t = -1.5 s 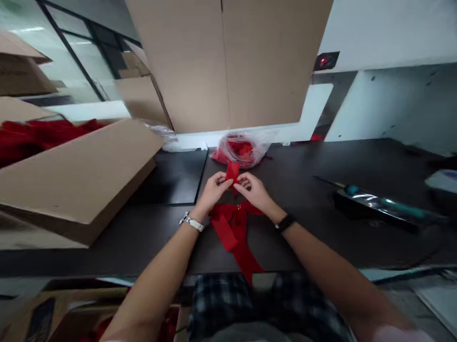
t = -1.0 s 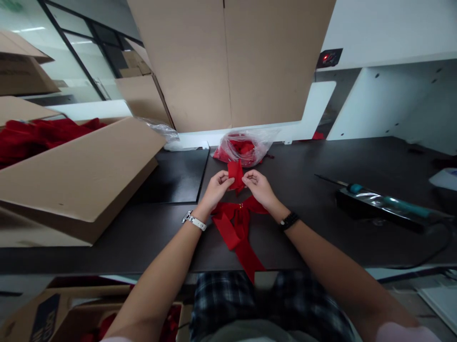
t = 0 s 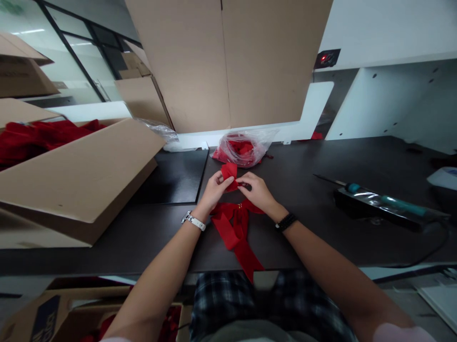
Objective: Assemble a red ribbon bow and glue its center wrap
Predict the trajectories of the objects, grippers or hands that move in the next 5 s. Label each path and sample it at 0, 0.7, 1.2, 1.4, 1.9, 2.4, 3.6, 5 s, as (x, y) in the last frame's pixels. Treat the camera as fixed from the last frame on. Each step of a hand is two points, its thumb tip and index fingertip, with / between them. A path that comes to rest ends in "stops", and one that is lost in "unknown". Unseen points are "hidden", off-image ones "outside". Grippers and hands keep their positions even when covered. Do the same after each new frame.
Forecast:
short red ribbon strip: hidden hidden (240, 175) (242, 176) (239, 186) (236, 185) (240, 183) (240, 189)
left hand: (235, 178)/(232, 173) (239, 182)/(237, 179) (235, 181)/(234, 180) (225, 180)/(225, 179) (239, 183)/(236, 183) (239, 182)/(234, 183) (239, 182)/(234, 186) (241, 187)/(239, 187)
right hand: (239, 186)/(233, 184) (243, 176)/(244, 168) (245, 175)/(246, 175) (249, 172)/(252, 171) (241, 178)/(242, 174) (238, 183)/(238, 179) (239, 186)/(242, 177) (249, 184)/(248, 187)

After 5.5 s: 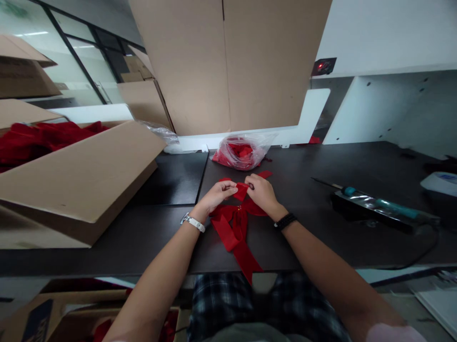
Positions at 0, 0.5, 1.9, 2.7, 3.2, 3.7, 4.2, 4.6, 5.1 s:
left hand: (241, 190)/(238, 190) (238, 187)/(235, 186) (226, 190)/(225, 185) (230, 181)/(232, 180) (232, 179)/(231, 181) (226, 178)/(222, 181) (222, 180)/(219, 180) (220, 181)/(220, 178) (235, 186)/(235, 184)
right hand: (248, 186)/(246, 189) (254, 174)/(259, 182) (260, 181)/(256, 172) (239, 185)/(239, 170) (241, 182)/(244, 180) (250, 175)/(248, 179) (258, 175)/(262, 164) (235, 203)/(232, 200) (241, 183)/(242, 183)

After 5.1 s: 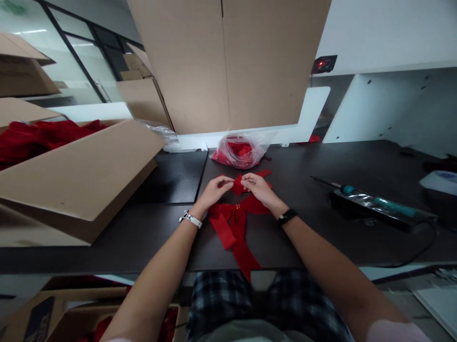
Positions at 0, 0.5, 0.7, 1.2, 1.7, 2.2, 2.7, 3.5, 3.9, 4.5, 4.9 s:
short red ribbon strip: (244, 189) (246, 188) (240, 188) (240, 183) (237, 180) (235, 176) stops
short red ribbon strip: (264, 173) (264, 173) (264, 173) (261, 175) (259, 177) (255, 180) (233, 185) (230, 184) (231, 180) (227, 181) (227, 184)
left hand: (233, 184)/(234, 183) (222, 183)/(221, 179) (221, 185)/(222, 181) (234, 195)/(236, 190) (227, 189)/(228, 184) (231, 191)/(233, 183) (235, 185)/(233, 187) (234, 183)/(231, 184) (236, 186)/(233, 185) (237, 187)/(231, 177) (239, 188)/(237, 186)
right hand: (240, 182)/(241, 182) (255, 182)/(254, 185) (248, 185)/(246, 186) (254, 181)/(255, 175) (259, 183)/(257, 178) (259, 181)/(256, 184) (242, 179)/(243, 179) (238, 182)/(241, 184) (236, 183)/(237, 182) (238, 181)/(241, 182) (238, 181)/(240, 181)

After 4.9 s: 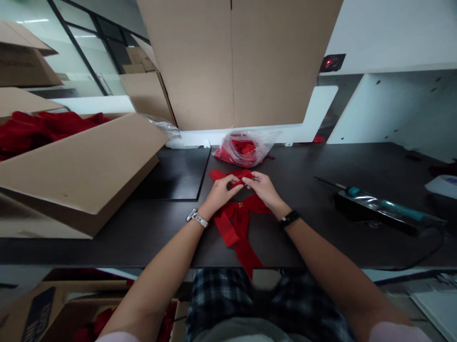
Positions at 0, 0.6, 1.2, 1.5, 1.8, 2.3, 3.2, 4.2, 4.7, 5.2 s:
red ribbon bow: (237, 218) (237, 218) (237, 218) (237, 217) (239, 210) (243, 206) (243, 198) (246, 198) (233, 194) (238, 191)
short red ribbon strip: (240, 181) (241, 180) (240, 183) (242, 185) (243, 190) (241, 193) (242, 181) hidden hidden hidden
left hand: (242, 186)/(240, 184) (241, 187)/(240, 188) (241, 186)/(238, 189) (244, 202)/(236, 198) (237, 204)/(235, 199) (236, 199)/(237, 192) (242, 197)/(236, 187) (244, 191)/(245, 188) (234, 182)/(231, 183) (239, 184)/(235, 186)
right hand: (242, 178)/(244, 179) (244, 176)/(245, 179) (238, 185)/(240, 184) (243, 179)/(247, 185) (241, 193)/(239, 194) (239, 195)/(240, 196) (239, 185)/(239, 186) (249, 176)/(249, 172) (236, 195)/(233, 188) (238, 186)/(242, 188)

